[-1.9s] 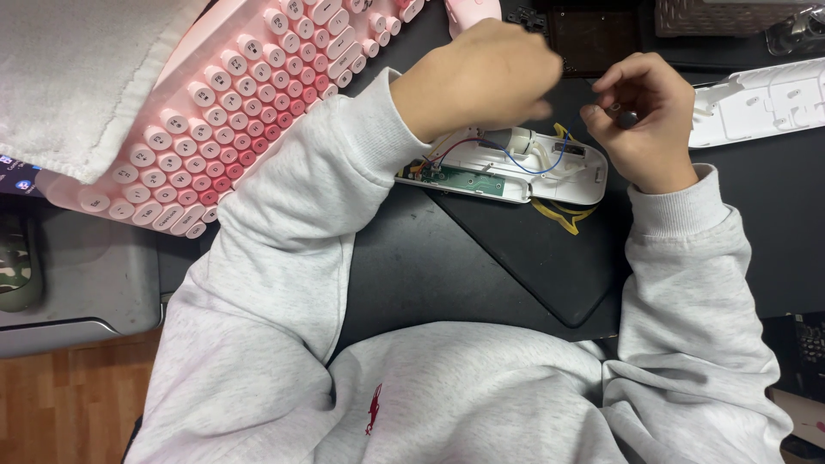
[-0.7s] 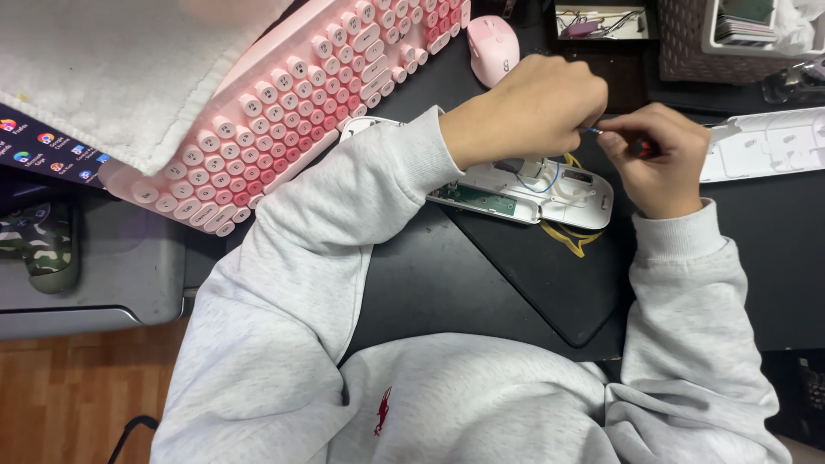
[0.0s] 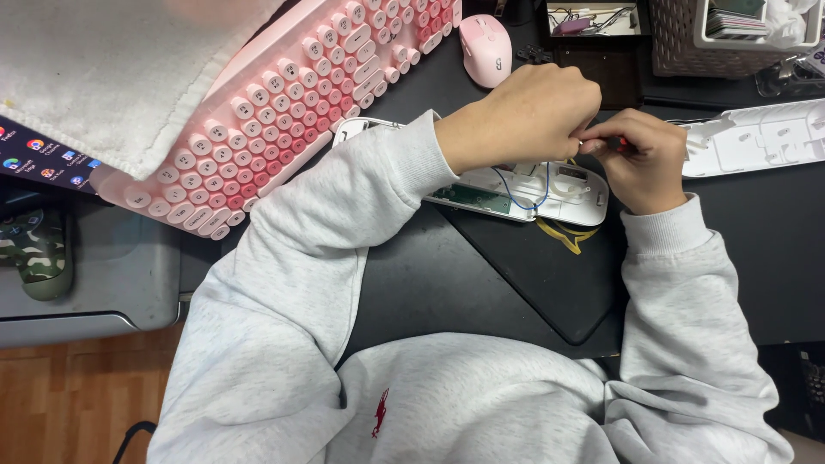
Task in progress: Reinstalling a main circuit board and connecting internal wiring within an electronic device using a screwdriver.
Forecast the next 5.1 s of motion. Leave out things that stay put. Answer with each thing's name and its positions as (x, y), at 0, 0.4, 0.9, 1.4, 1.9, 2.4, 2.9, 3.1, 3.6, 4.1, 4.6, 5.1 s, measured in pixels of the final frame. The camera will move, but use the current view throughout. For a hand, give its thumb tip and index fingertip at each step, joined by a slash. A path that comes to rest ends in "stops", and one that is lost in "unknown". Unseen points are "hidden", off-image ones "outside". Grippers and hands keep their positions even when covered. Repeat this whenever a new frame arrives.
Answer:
red-handled screwdriver: (625, 143) (602, 152) hidden hidden hidden hidden hidden (599, 170) (620, 154) (599, 159) (588, 164) (590, 162)
white device housing with circuit board and wires: (472, 180) (468, 197) (460, 155) (466, 163) (467, 165) (467, 167) (467, 165) (463, 155) (480, 204) (465, 202) stops
left hand: (594, 147)/(567, 133) (536, 165)/(543, 165) (551, 164)/(554, 173) (560, 176)/(564, 176) (561, 183)/(562, 185) (563, 181)/(565, 182) (561, 175)/(557, 196) (550, 166)/(556, 180) (522, 156)/(528, 172) (507, 152)/(512, 166) (510, 150)/(513, 164) (503, 149)/(507, 162)
right hand: (581, 132)/(582, 137) (576, 148)/(579, 150) (566, 163)/(576, 167) (560, 178)/(559, 170) (553, 186)/(547, 169) (557, 188)/(551, 169) (570, 176)/(563, 179) (574, 177)/(573, 176) (582, 166)/(580, 157) (560, 164)/(562, 154) (571, 165)/(553, 160) (554, 160)/(556, 154)

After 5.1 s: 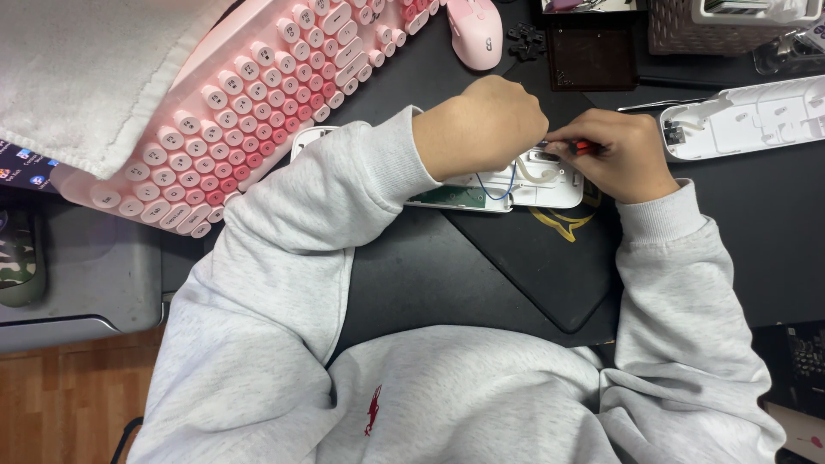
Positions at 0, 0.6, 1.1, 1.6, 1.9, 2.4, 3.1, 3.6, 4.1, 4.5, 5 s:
red-handled screwdriver: (584, 147) (594, 136) (597, 134) (597, 137) (597, 137) (596, 139) (597, 138) (601, 143) (604, 143) (622, 127) (615, 102)
white device housing with circuit board and wires: (451, 188) (450, 185) (449, 184) (449, 185) (449, 185) (449, 184) (449, 184) (449, 184) (449, 184) (448, 189) (435, 142)
left hand: (495, 136)/(498, 148) (538, 123)/(534, 129) (550, 121)/(546, 122) (546, 116)/(548, 118) (545, 113)/(549, 118) (548, 115)/(548, 120) (554, 120)/(549, 122) (550, 119)/(547, 122) (543, 114)/(548, 119) (536, 120)/(544, 129) (538, 145)/(541, 166)
right hand: (546, 146)/(549, 140) (562, 126)/(568, 127) (565, 122)/(572, 122) (567, 122)/(570, 125) (567, 121)/(572, 125) (568, 122)/(572, 126) (567, 122)/(573, 127) (566, 124)/(571, 129) (568, 120)/(573, 125) (599, 97)/(597, 97) (597, 81)/(593, 76)

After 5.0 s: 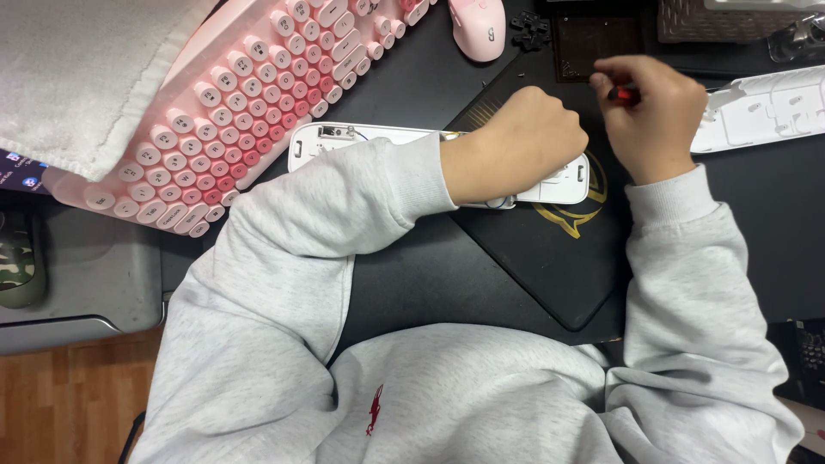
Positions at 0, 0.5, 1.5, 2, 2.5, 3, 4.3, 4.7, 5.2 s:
red-handled screwdriver: (623, 94) (593, 73) (552, 78) (551, 78) (546, 82) (510, 80) (614, 133) (593, 151) (580, 151)
white device housing with circuit board and wires: (436, 137) (437, 156) (437, 156) (437, 158) (436, 157) (436, 157) (455, 182) (455, 177) (453, 175)
left hand: (542, 140)/(545, 161) (549, 163)/(549, 184) (539, 156)/(541, 183) (532, 157)/(538, 178) (536, 156)/(536, 176) (541, 159)/(539, 179) (532, 133)/(540, 134) (533, 135)/(541, 133) (550, 146)/(537, 133)
right hand: (603, 72)/(600, 67) (575, 65)/(573, 52) (544, 66)/(528, 68) (552, 60)/(540, 66) (533, 64)/(531, 66) (497, 74)/(489, 77) (593, 109)/(595, 109) (569, 133)/(568, 132) (551, 147)/(554, 141)

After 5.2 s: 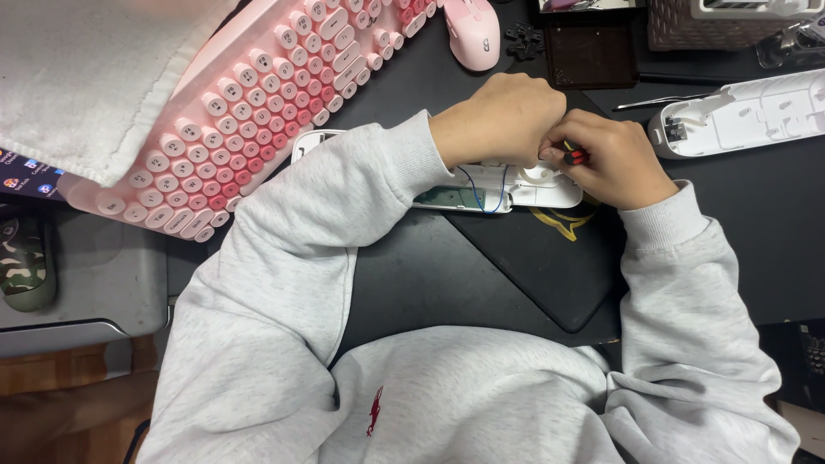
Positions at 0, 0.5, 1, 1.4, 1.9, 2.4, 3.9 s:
red-handled screwdriver: (575, 156) (573, 157) (568, 157) (565, 159) (613, 128) (628, 116) (624, 126)
left hand: (545, 151)/(532, 140) (549, 160)/(526, 147) (540, 158)/(515, 147) (543, 161)/(515, 147) (522, 157)/(517, 149) stops
right hand: (547, 153)/(549, 147) (543, 155)/(544, 146) (564, 146)/(543, 143) (568, 147)/(545, 143) (582, 135)/(582, 118) (633, 126)/(637, 102) (611, 146)/(660, 115)

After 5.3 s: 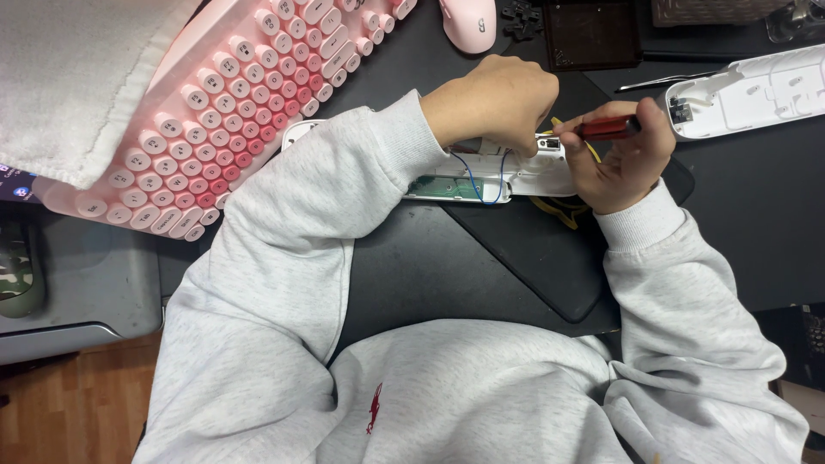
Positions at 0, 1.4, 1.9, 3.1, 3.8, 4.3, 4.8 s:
red-handled screwdriver: (599, 129) (630, 92) (632, 93) (606, 120) (609, 127) (608, 117) (610, 131)
left hand: (521, 156)/(515, 138) (523, 146)/(513, 138) (525, 135)/(533, 138) stops
right hand: (570, 129)/(646, 107) (600, 100)/(680, 60) (600, 98)/(684, 62) (570, 127)/(650, 98) (570, 126)/(647, 109) (580, 128)/(654, 91) (571, 131)/(647, 119)

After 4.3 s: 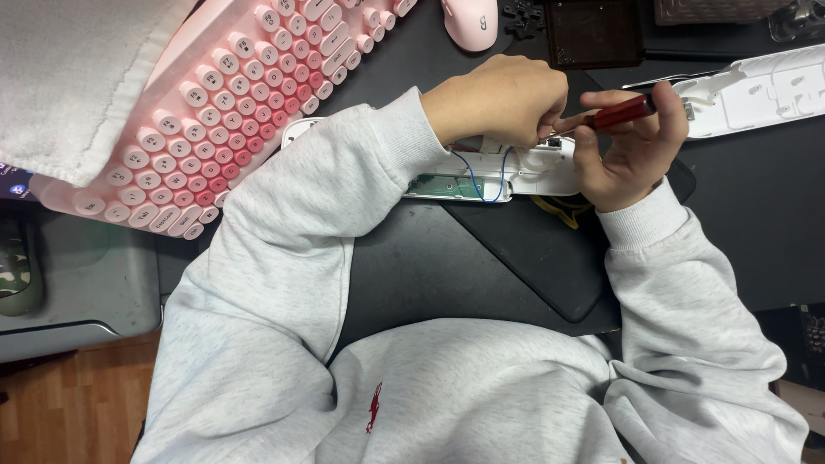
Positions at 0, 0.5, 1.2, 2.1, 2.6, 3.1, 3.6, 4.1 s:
right hand: (582, 127)/(659, 89) (573, 130)/(651, 117) (574, 124)/(651, 102) (580, 129)/(651, 96) (572, 129)/(650, 120) (576, 122)/(655, 106) (584, 126)/(649, 112) (593, 129)/(663, 99)

